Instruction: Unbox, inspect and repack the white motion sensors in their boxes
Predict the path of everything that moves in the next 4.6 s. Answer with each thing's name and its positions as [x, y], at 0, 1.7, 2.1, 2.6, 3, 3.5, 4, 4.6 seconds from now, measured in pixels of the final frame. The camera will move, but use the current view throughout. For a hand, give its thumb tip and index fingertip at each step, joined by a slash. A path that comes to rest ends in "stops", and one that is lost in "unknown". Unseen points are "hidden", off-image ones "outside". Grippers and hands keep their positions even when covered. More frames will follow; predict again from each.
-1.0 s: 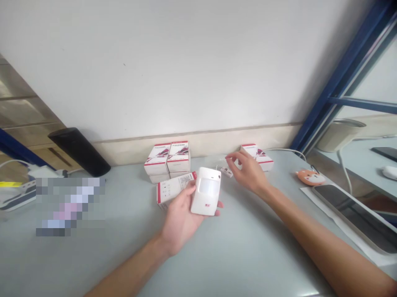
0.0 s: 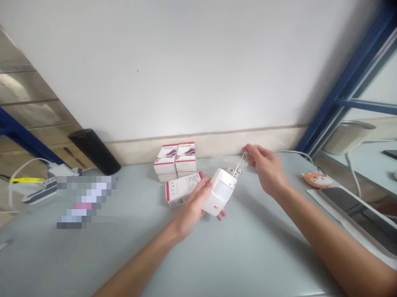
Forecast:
white motion sensor: [220, 191] [213, 206] [214, 206] [214, 203] [214, 204] [213, 205] [210, 198] [204, 198]
left hand: [214, 182]/[222, 186] [211, 194]/[224, 205] [209, 188]/[224, 202] [211, 191]/[224, 204] [211, 191]/[223, 205] [210, 190]/[224, 205] [204, 183]/[219, 197] [194, 185]/[211, 195]
right hand: [247, 145]/[243, 151] [285, 135]/[283, 147] [291, 138]/[289, 140] [285, 138]/[283, 138] [287, 136]/[285, 138] [281, 137]/[280, 135] [240, 163]/[240, 153] [219, 178]/[208, 179]

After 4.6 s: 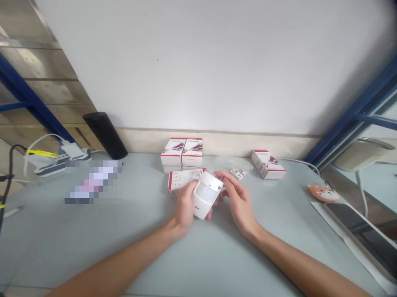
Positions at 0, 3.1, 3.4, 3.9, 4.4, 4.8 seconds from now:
left hand: [198, 181]/[214, 193] [202, 178]/[216, 185] [199, 181]/[214, 181] [197, 173]/[216, 180] [206, 178]/[221, 187] [205, 178]/[220, 185]
right hand: [224, 177]/[213, 176] [246, 156]/[244, 148] [242, 168]/[241, 161] [252, 158]/[248, 155] [250, 156]/[251, 156] [248, 155]/[251, 156]

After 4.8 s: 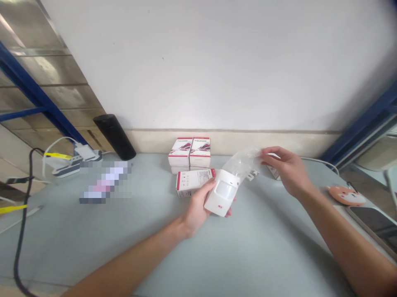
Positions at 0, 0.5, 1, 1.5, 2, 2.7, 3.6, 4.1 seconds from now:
white motion sensor: [222, 193] [224, 192] [222, 189] [235, 190] [236, 191] [236, 191] [209, 168] [227, 166]
clear plastic bag: [243, 163] [242, 163] [229, 162] [233, 179] [237, 183] [236, 189] [215, 171] [231, 167]
left hand: [215, 179]/[231, 185] [216, 179]/[224, 172] [218, 179]/[220, 175] [236, 199]/[233, 177] [238, 207]/[237, 191] [239, 207]/[235, 193] [212, 169]/[213, 159] [217, 180]/[207, 155]
right hand: [261, 154]/[263, 154] [261, 156]/[263, 154] [237, 168]/[225, 168] [244, 204]/[229, 180] [243, 216]/[227, 187] [236, 217]/[225, 198] [235, 170]/[231, 164] [244, 165]/[250, 168]

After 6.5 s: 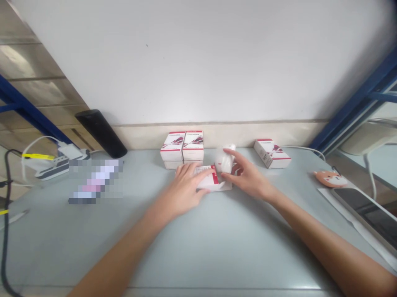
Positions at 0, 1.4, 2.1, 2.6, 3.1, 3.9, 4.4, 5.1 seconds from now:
white motion sensor: [226, 161] [223, 152] [220, 149] [218, 148] hidden hidden hidden hidden
clear plastic bag: [226, 159] [225, 151] [222, 146] [219, 146] hidden hidden hidden hidden
red and white sensor box: [203, 177] [201, 169] [200, 171] [202, 169] [205, 169] [211, 179] [214, 182] [219, 182]
left hand: [206, 186]/[213, 171] [212, 177]/[204, 162] [212, 175]/[201, 162] [209, 172]/[198, 159] [213, 180]/[201, 151] [221, 189]/[213, 164] [218, 187]/[216, 159] [218, 186]/[220, 159]
right hand: [223, 174]/[224, 151] [233, 168]/[220, 148] [225, 183]/[208, 161] [228, 171]/[230, 143] [226, 174]/[220, 169] [227, 172]/[224, 154] [240, 163]/[239, 158] [239, 169]/[242, 166]

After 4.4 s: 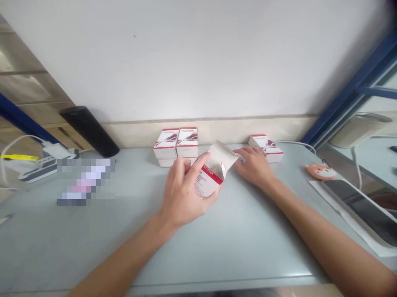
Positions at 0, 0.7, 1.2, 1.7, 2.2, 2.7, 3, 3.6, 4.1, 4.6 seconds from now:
red and white sensor box: [208, 177] [214, 178] [214, 182] [206, 174] [205, 172] [204, 174] [204, 172] [196, 169] [203, 172] [215, 188]
white mounting bracket: [240, 158] [236, 154] [218, 161] [206, 165] [205, 164] [204, 162] [201, 160] [196, 160] hidden hidden
small screw packet: hidden hidden hidden hidden [244, 155] [213, 168] [209, 164] hidden hidden hidden
left hand: [213, 183]/[210, 155] [213, 182]/[214, 155] [212, 184]/[218, 157] [208, 180]/[206, 163] [205, 179]/[203, 166] [205, 177]/[206, 166] [205, 175]/[203, 165] [207, 173]/[192, 153] [213, 178]/[202, 157] [229, 202]/[208, 173]
right hand: [235, 159]/[234, 154] [233, 164]/[235, 161] [219, 168]/[214, 169] [242, 148]/[238, 138] [245, 154]/[240, 151] [223, 168]/[214, 167] [217, 171]/[208, 164] [222, 174]/[215, 159] [221, 169]/[235, 143] [216, 194]/[213, 185]

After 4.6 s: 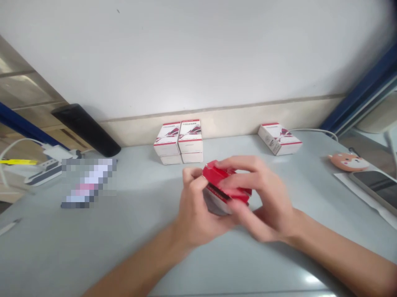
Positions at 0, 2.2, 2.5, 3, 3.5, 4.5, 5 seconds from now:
red and white sensor box: [225, 190] [161, 127] stops
red and white sensor box: [280, 139] [280, 139] [275, 135] [238, 140] [222, 167] [239, 189] [233, 186]
left hand: [241, 203]/[215, 172] [166, 148]/[161, 141] [163, 153]/[138, 142] [216, 172]/[203, 152] [223, 183]/[214, 158] [228, 201]/[242, 202] [219, 197]/[216, 209]
right hand: [227, 200]/[223, 189] [218, 127]/[213, 118] [270, 141]/[278, 130] [253, 138]/[235, 137] [240, 168]/[230, 147] [249, 162]/[234, 158] [245, 185]/[244, 175]

